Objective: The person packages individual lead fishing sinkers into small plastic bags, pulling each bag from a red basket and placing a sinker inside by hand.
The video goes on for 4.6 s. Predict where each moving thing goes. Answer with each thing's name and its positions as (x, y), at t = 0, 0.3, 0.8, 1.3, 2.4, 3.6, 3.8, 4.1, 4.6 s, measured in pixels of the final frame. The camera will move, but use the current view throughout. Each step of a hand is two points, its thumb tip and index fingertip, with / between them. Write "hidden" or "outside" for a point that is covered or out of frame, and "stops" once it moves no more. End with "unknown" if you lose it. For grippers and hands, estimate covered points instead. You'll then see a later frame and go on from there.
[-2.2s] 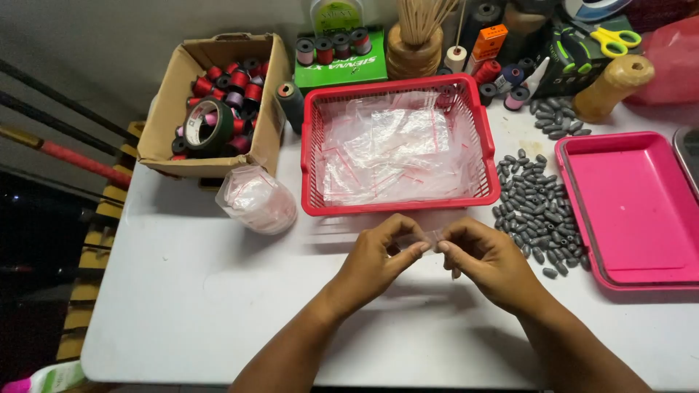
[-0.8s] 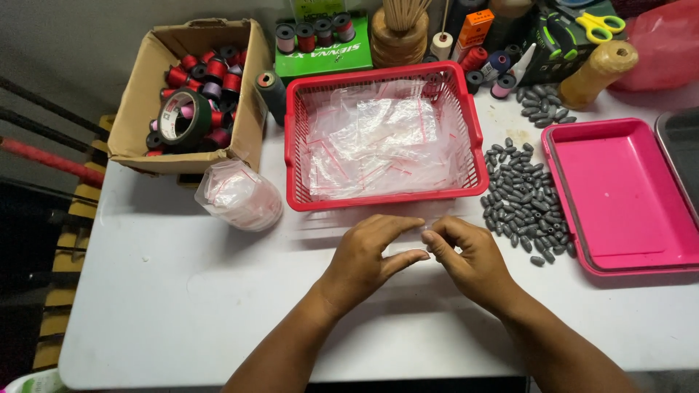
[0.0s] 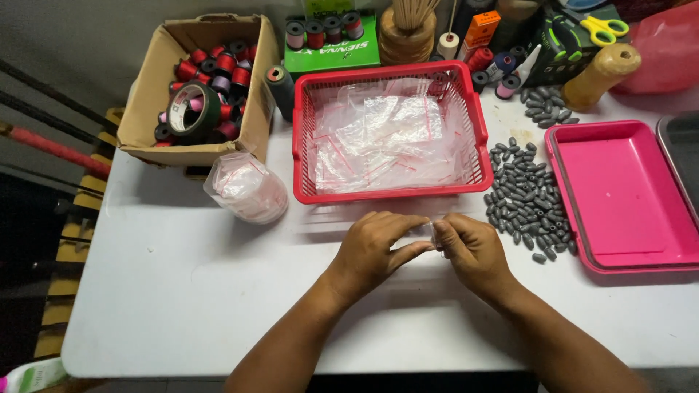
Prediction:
small clear zip bag: (429, 235) (425, 227) (421, 241) (428, 238) (425, 235) (403, 233) (402, 232) (402, 230) (413, 239)
left hand: (432, 245)/(428, 221) (428, 236)/(427, 215) (418, 230)/(437, 239) (416, 218)/(434, 241) (434, 248)/(433, 216) (392, 204)/(426, 218) (391, 205)/(427, 222) (392, 205)/(425, 227) (404, 211)/(433, 233)
right hand: (438, 219)/(436, 248) (447, 223)/(435, 219) (428, 251)/(432, 256) (429, 244)/(409, 249) (435, 249)/(413, 238) (483, 201)/(495, 198) (488, 199)/(493, 192) (525, 174)/(531, 174) (454, 224)/(455, 207)

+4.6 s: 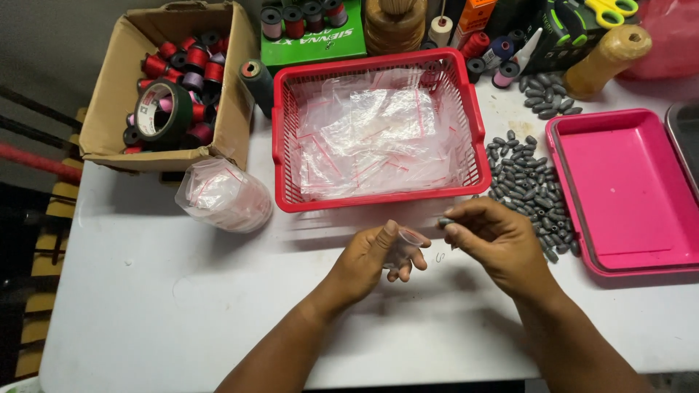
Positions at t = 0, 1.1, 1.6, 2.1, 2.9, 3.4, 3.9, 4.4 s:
small clear zip bag: (403, 249) (405, 259) (422, 237) (420, 237) (415, 230) (415, 224) (415, 228) (418, 230)
gray oval lead sinker: (444, 223) (397, 274) hidden hidden hidden hidden hidden hidden
left hand: (392, 219)/(425, 240) (398, 224)/(428, 249) (428, 256)/(429, 245) (428, 254)/(424, 246) (418, 240)/(418, 236) (421, 237)/(418, 234) (424, 242)/(422, 237) (418, 236)/(418, 231)
right hand: (448, 230)/(449, 212) (419, 260)/(416, 251) (437, 239)/(430, 236) (430, 246)/(431, 226) (425, 239)/(419, 233) (426, 239)/(421, 236) stops

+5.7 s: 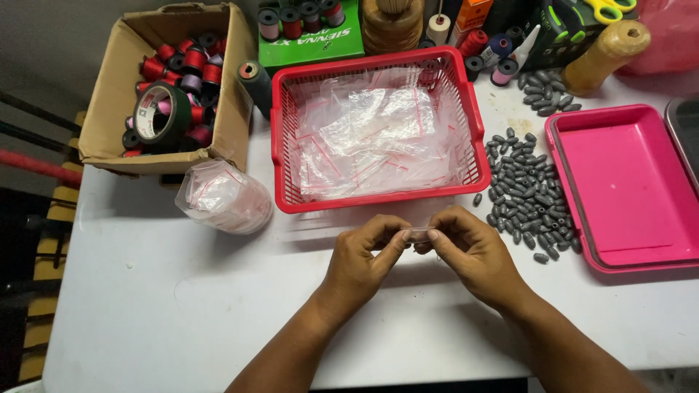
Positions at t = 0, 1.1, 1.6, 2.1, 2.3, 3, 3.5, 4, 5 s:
small clear zip bag: (418, 237) (418, 237) (410, 242) (407, 246) (409, 245) (416, 245) (422, 235) (416, 235) (424, 261)
left hand: (409, 231)/(415, 229) (415, 238)/(414, 231) (421, 243)/(417, 238) (421, 246)/(415, 245) (423, 246)/(416, 246) (419, 245)/(415, 245) (402, 229)/(401, 232) (420, 250)/(423, 240) (437, 266)/(425, 265)
right hand: (427, 233)/(423, 232) (429, 235)/(425, 234) (422, 242)/(418, 240) (425, 246)/(422, 245) (427, 247)/(424, 248) (433, 246)/(429, 247) (449, 228)/(442, 221) (425, 244)/(415, 226) (438, 262)/(441, 273)

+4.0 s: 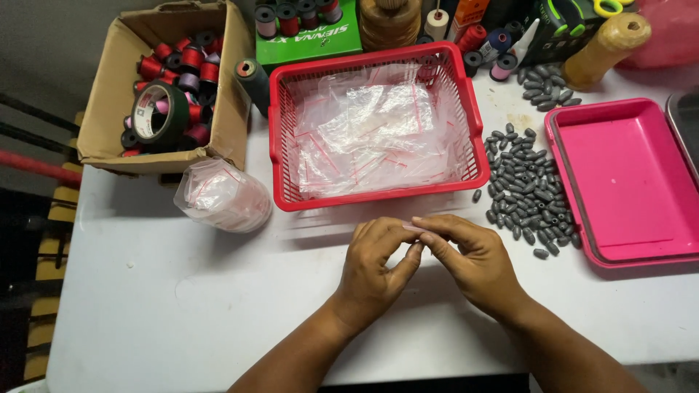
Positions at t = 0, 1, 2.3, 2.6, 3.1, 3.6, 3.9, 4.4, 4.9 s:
small clear zip bag: (414, 231) (422, 256) (433, 248) (431, 248) (541, 196) (595, 114) (578, 108) stops
gray oval lead sinker: hidden hidden hidden hidden (515, 199) (583, 122) hidden hidden hidden
left hand: (418, 246)/(422, 236) (435, 262)/(424, 261) (424, 247)/(419, 249) (429, 249)/(422, 243) (414, 238)/(410, 235) stops
right hand: (423, 241)/(413, 223) (437, 258)/(439, 270) (429, 253)/(417, 242) (433, 252)/(416, 245) (554, 208)/(547, 188) (611, 118)/(604, 109) (581, 115)/(579, 110) (576, 114)/(572, 106) (594, 106)/(581, 81)

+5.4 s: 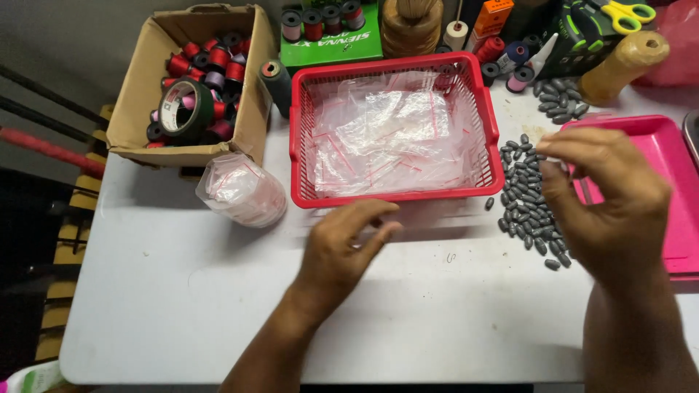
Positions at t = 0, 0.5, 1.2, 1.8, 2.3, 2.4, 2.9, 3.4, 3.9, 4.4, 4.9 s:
small clear zip bag: hidden hidden (222, 160) (212, 150) (318, 187) (372, 223) (423, 232) stops
left hand: (398, 228)/(397, 211) (207, 168)/(204, 157) (209, 157)/(204, 157) (193, 145)/(185, 147) (310, 177)/(307, 148) (374, 212)/(370, 162) (436, 244)/(429, 216) (426, 231)/(428, 225) (420, 231)/(425, 227) (424, 234)/(425, 242) (412, 229)/(412, 237)
right hand: (544, 159)/(544, 150) (514, 177)/(510, 168) (520, 175)/(514, 169) (525, 173)/(517, 169) (484, 206)/(477, 199) (450, 235)/(441, 218) (440, 231)/(433, 223) (434, 231)/(430, 230) (433, 232)/(428, 231) (439, 227)/(435, 251) (455, 229)/(443, 234)

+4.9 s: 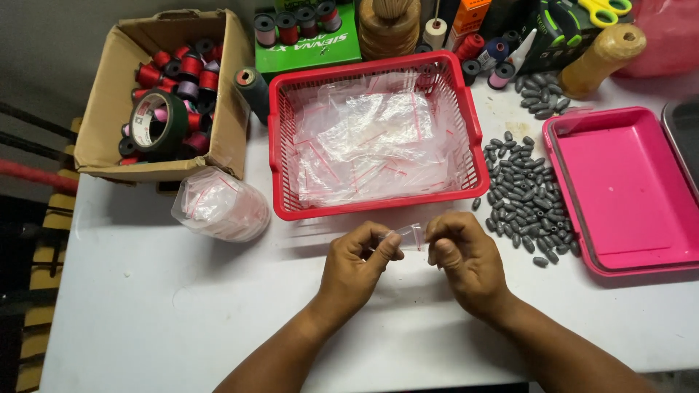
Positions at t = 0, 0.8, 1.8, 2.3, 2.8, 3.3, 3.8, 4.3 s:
small clear zip bag: (407, 237) (418, 239) (407, 239) (409, 249) (409, 250) (416, 232) (412, 245) (388, 240)
left hand: (398, 237)/(399, 245) (401, 240)/(408, 225) (386, 226)/(391, 233) (418, 263)/(421, 236) (405, 246)/(415, 237) (417, 266)/(394, 209) (416, 261)/(416, 236) (404, 247)/(397, 226)
right hand: (440, 236)/(430, 240) (423, 245)/(399, 237) (415, 255)/(399, 247) (411, 244)/(408, 273) (403, 265)/(394, 264) (414, 247)/(398, 238) (409, 253)/(392, 268) (506, 219)/(477, 219)

